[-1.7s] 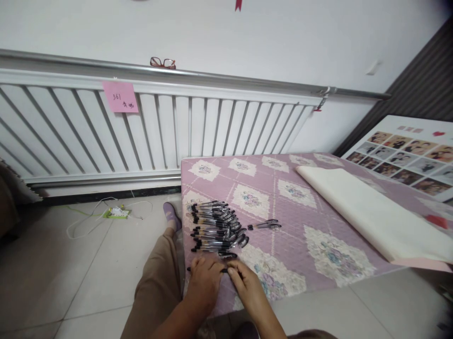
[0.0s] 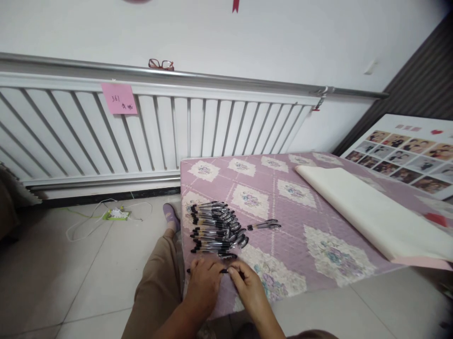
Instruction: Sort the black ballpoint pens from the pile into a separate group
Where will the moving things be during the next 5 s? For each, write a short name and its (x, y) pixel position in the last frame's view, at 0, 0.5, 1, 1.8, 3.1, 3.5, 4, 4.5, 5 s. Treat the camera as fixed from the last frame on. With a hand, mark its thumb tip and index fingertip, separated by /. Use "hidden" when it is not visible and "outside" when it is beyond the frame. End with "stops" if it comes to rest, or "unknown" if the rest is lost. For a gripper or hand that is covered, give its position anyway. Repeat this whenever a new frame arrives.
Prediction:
black ballpoint pen: (223, 271) (223, 270) (223, 271) (222, 271) (226, 270) (227, 271) (230, 275) (267, 237) (265, 232)
clear and black pen cap: (229, 256) (230, 257) (242, 264) (245, 271) (239, 270) (237, 272) hidden hidden hidden
right hand: (231, 266)/(229, 271) (233, 261)/(228, 253) (242, 265)/(237, 262) (246, 272)/(241, 265) (240, 272)/(235, 266) (239, 272)/(234, 269) (240, 277)/(232, 272) (281, 240)/(275, 235) (271, 235)/(272, 223)

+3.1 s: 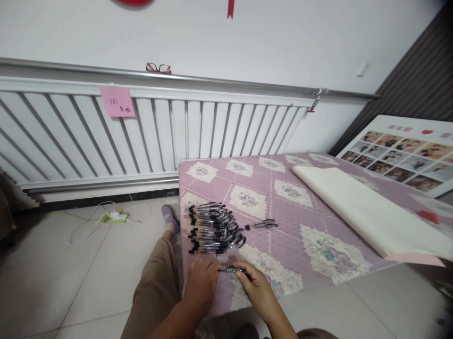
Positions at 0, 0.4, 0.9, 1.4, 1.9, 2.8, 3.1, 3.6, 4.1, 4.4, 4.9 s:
black ballpoint pen: (223, 269) (224, 270) (227, 275) (264, 236) (262, 231) stops
left hand: (215, 271)/(221, 270) (216, 271)/(223, 272) (216, 276)/(224, 268) (217, 274)/(224, 270) (218, 275)/(223, 271) (219, 272)/(225, 269) (211, 264)/(218, 257) (208, 256)/(213, 253) (210, 256)/(212, 256) stops
right hand: (237, 270)/(232, 265) (236, 271)/(231, 268) (238, 276)/(229, 272) (278, 239)/(272, 234) (268, 234)/(269, 223) (288, 232)/(289, 229) (267, 247)/(266, 244) (224, 259)/(218, 258) (221, 259)/(218, 262) (221, 261)/(218, 262) (220, 264)/(218, 266)

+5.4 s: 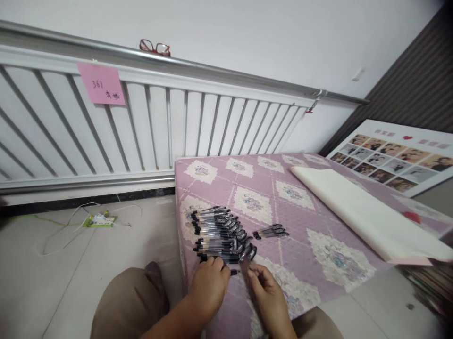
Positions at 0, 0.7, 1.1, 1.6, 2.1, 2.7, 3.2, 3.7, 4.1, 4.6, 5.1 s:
left hand: (226, 275)/(225, 274) (225, 276)/(232, 276) (224, 276)/(232, 277) (223, 275)/(230, 275) (223, 275)/(229, 275) (223, 276)/(229, 277) stops
right hand: (249, 270)/(247, 269) (249, 272)/(248, 271) (251, 271)/(249, 271) (248, 270)/(245, 270) (249, 271)/(246, 270) (247, 273)/(246, 272) (242, 278)/(243, 277) (242, 281)/(242, 280) (241, 281)/(242, 281) (241, 277)/(243, 286) (241, 278)/(240, 278)

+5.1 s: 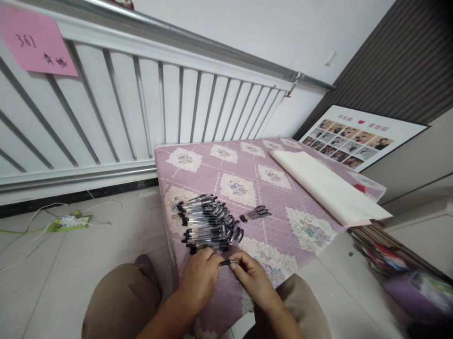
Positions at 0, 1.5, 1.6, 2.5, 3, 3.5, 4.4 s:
clear and black pen cap: hidden hidden hidden (240, 236) (240, 236) (243, 233) (255, 246)
left hand: (215, 263)/(222, 263) (214, 265)/(223, 253) (214, 265)/(223, 253) (214, 261)/(215, 262) stops
right hand: (231, 262)/(230, 262) (232, 257)/(232, 267) (232, 259)/(229, 259) (238, 254)/(236, 259) (238, 254)/(237, 262) (246, 233)/(245, 226) (255, 243)/(255, 238)

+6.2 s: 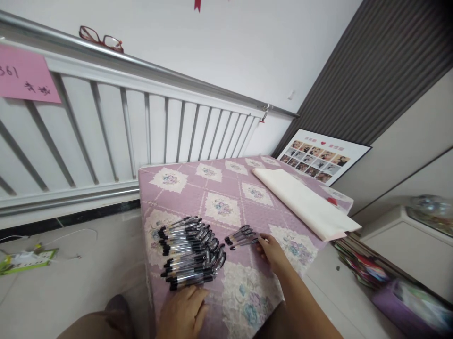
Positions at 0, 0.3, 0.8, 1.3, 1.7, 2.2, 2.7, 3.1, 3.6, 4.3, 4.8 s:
black ballpoint pen: hidden hidden hidden (200, 277) (204, 284) (204, 287) (205, 287) (205, 287) (207, 289) (207, 292) (206, 293)
left hand: (200, 304)/(209, 296) (200, 303)/(208, 297) (199, 301)/(208, 295) (193, 285)/(199, 280) (196, 288)/(196, 287) (199, 291)/(199, 287) (198, 291)/(200, 288) (198, 291)/(200, 288) (199, 291)/(201, 290) (198, 295)/(202, 295) (197, 294)/(201, 295)
right hand: (257, 234)/(257, 235) (256, 235)/(256, 232) (256, 234)/(257, 231) (234, 267)/(232, 268) (218, 273)/(215, 276) (216, 275)/(212, 273) (222, 278)/(220, 271) (224, 281)/(223, 280) (219, 285)/(217, 284) (218, 292)/(216, 287) (216, 290)/(215, 295)

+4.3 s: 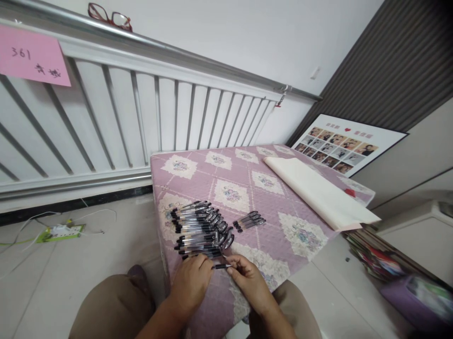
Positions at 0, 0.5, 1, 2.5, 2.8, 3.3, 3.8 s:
left hand: (208, 269)/(212, 269) (208, 268)/(211, 269) (208, 268)/(211, 268) (209, 268)/(212, 269) (208, 268)/(211, 268) (207, 266)/(211, 266) (209, 267)/(212, 259)
right hand: (227, 267)/(226, 263) (226, 266)/(225, 270) (227, 263)/(223, 263) (226, 263)/(227, 272) (226, 264)/(225, 267) (229, 260)/(224, 263) (231, 260)/(229, 262)

